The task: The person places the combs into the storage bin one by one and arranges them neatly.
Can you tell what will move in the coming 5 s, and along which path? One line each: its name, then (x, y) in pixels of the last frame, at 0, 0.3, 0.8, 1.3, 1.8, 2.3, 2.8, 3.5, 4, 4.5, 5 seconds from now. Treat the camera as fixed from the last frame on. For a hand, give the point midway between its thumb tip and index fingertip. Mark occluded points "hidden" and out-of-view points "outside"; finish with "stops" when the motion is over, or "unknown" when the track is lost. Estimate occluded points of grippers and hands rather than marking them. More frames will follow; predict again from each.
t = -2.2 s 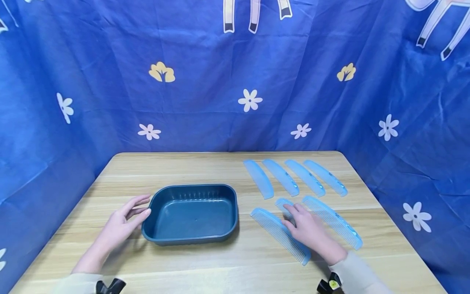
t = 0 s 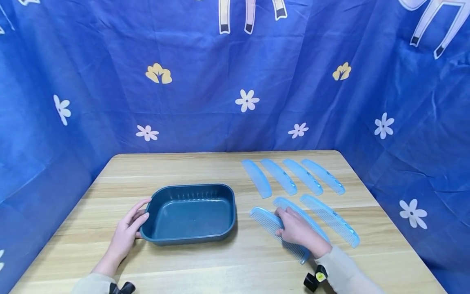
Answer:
light blue comb: (282, 233) (282, 233) (281, 234) (277, 228) (273, 220) (268, 212) (259, 208) (247, 204) (235, 201) (225, 198) (210, 191)
right hand: (262, 225) (262, 224) (262, 221) (259, 216) (256, 208) (250, 201) (243, 197) (232, 194) (222, 192) (210, 188) (196, 181)

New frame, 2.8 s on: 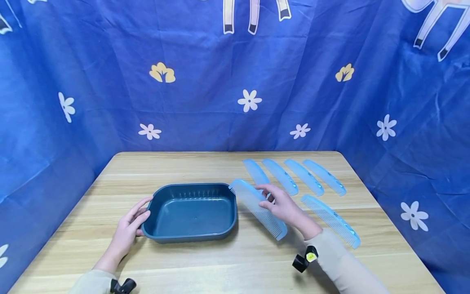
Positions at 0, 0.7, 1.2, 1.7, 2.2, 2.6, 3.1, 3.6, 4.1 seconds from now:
light blue comb: (260, 207) (249, 203) (237, 200) (226, 197) (212, 189) (203, 190) (200, 198) (196, 208) (193, 218)
right hand: (244, 196) (233, 193) (223, 191) (211, 187) (198, 180) (189, 183) (184, 192) (178, 204) (176, 213)

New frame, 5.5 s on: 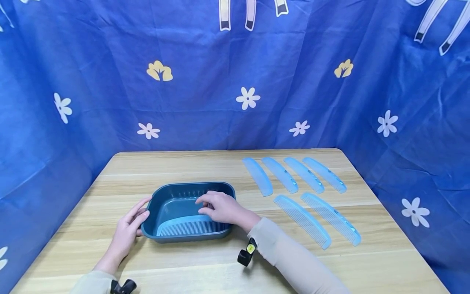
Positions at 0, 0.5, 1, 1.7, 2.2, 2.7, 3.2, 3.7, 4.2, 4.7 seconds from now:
right hand: (184, 209) (190, 205) (198, 202) (215, 191) (229, 189) (243, 191) (257, 196) (269, 199) (281, 203) (288, 208)

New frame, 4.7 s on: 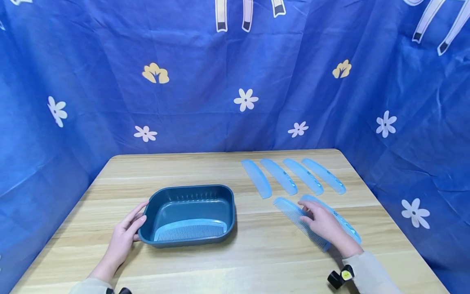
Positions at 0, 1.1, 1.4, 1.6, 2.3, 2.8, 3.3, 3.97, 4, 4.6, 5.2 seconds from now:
light blue comb: (304, 221) (304, 221) (304, 221) (305, 222) (304, 222) (303, 222) (302, 220) (297, 218) (296, 218) (289, 218) (279, 212)
right hand: (287, 210) (287, 213) (286, 213) (285, 213) (285, 212) (284, 210) (283, 210) (277, 207) (277, 207) (270, 207) (261, 201)

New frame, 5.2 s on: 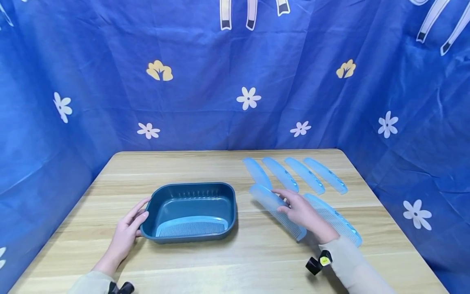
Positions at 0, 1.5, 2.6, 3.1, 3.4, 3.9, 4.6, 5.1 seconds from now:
light blue comb: (280, 210) (252, 194) (225, 187) (215, 185) (206, 184) (201, 189) (198, 198) (197, 203)
right hand: (262, 200) (235, 186) (208, 182) (199, 179) (190, 180) (183, 185) (179, 194) (181, 199)

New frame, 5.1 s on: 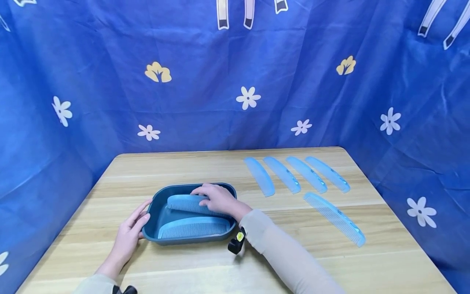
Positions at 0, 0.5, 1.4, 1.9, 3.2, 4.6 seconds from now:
right hand: (181, 200) (183, 198) (190, 190) (196, 184) (220, 180) (242, 183)

